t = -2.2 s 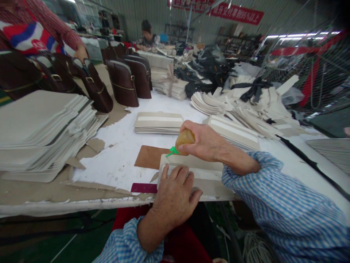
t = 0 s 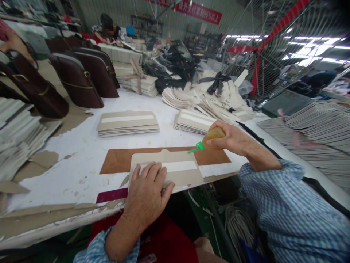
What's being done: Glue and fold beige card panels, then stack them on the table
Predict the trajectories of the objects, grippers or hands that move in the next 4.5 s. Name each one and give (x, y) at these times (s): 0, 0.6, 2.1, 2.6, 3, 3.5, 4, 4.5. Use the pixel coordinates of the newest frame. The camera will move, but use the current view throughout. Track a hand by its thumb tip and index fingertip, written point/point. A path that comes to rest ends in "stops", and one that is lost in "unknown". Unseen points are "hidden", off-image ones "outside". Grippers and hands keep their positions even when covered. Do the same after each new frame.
amber glue bottle with green nozzle: (212, 137) (205, 143) (242, 134) (247, 133) stops
white reinforcing strip: hidden hidden hidden hidden (225, 108) (153, 183) (166, 168) (165, 157)
right hand: (206, 143)/(211, 137) (198, 147)/(203, 140) (248, 137)/(251, 139) (217, 114)/(220, 112) (224, 107)/(224, 108) (186, 182)/(186, 190) (195, 164)/(196, 168) (187, 152)/(191, 155)

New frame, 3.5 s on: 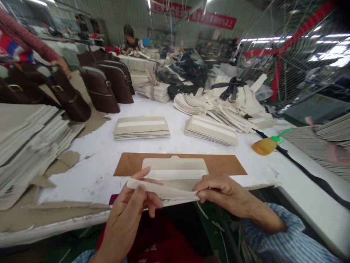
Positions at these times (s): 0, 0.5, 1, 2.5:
white reinforcing strip: (163, 190) (177, 175) (175, 163) (173, 162)
left hand: (142, 184)/(147, 169) (147, 172)/(147, 170) (144, 164)/(145, 168) (144, 162)/(141, 158)
right hand: (197, 192)/(196, 201) (207, 174)/(207, 177) (198, 159)/(202, 163) (199, 160)/(201, 160)

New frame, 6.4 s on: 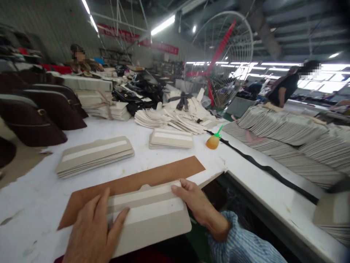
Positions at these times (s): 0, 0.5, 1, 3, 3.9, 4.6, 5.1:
beige card panel with tab: (148, 216) (166, 134) (173, 136) (171, 138) stops
white reinforcing strip: (145, 194) (163, 120) (173, 130) stops
beige card panel with tab: (96, 151) (96, 151) (96, 151) (77, 139) (139, 204) (145, 198) (143, 195)
left hand: (123, 209)/(106, 189) (109, 211)/(92, 194) (114, 211)/(99, 194) unknown
right hand: (171, 187)/(172, 191) (182, 118)/(183, 121) (185, 130)/(187, 130) (113, 129)/(113, 131) (176, 200)/(169, 196) (214, 150)/(223, 142) unknown

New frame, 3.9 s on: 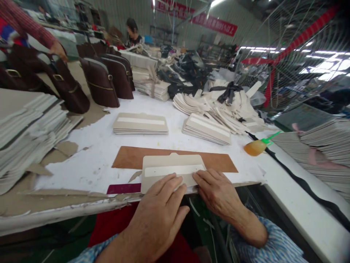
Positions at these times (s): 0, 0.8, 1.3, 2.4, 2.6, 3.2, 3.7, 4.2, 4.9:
amber glue bottle with green nozzle: (256, 148) (256, 148) hidden (178, 149) (177, 148) (169, 144) (169, 143) (178, 142) (168, 141)
beige card panel with tab: (173, 172) (175, 170) (173, 167) (180, 175) stops
left hand: (184, 202)/(185, 188) (178, 182)/(180, 173) (176, 181)/(179, 173) (184, 185)/(181, 179) stops
right hand: (199, 184)/(193, 177) (254, 154)/(270, 149) unknown

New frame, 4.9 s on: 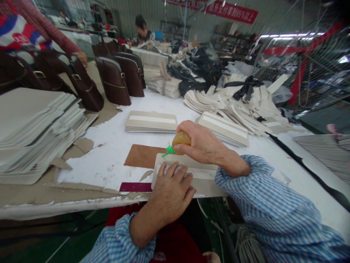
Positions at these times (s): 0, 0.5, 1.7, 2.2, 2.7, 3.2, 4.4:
amber glue bottle with green nozzle: (180, 141) (197, 141) (218, 144) (242, 149) (256, 153) (266, 151) (284, 149)
beige card panel with tab: (190, 175) (191, 175) (189, 173) (189, 173) (189, 172) (186, 172) (184, 171)
left hand: (194, 187)/(192, 178) (194, 188)/(193, 177) (192, 187)/(192, 177) (192, 186)/(191, 177) (191, 185)/(191, 177) (187, 183)/(190, 175) (183, 183)/(190, 175)
right hand: (178, 146)/(178, 136) (192, 146)/(194, 137) (211, 148)/(215, 142) (231, 152)/(236, 146) (244, 156)/(249, 149) (261, 149)/(255, 146) (280, 151)/(285, 152)

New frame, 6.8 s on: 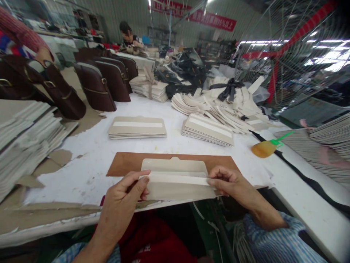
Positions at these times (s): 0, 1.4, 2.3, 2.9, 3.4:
beige card panel with tab: (176, 174) (177, 181) stops
white reinforcing strip: (176, 179) (174, 165) (174, 164) stops
left hand: (148, 176)/(149, 174) (145, 166)/(142, 155) (148, 163)/(148, 164) (148, 162)/(148, 163) (148, 162)/(147, 160)
right hand: (207, 179)/(212, 182) (199, 163)/(202, 166) (199, 162)/(203, 164) (201, 162)/(203, 166) (208, 158)/(207, 163)

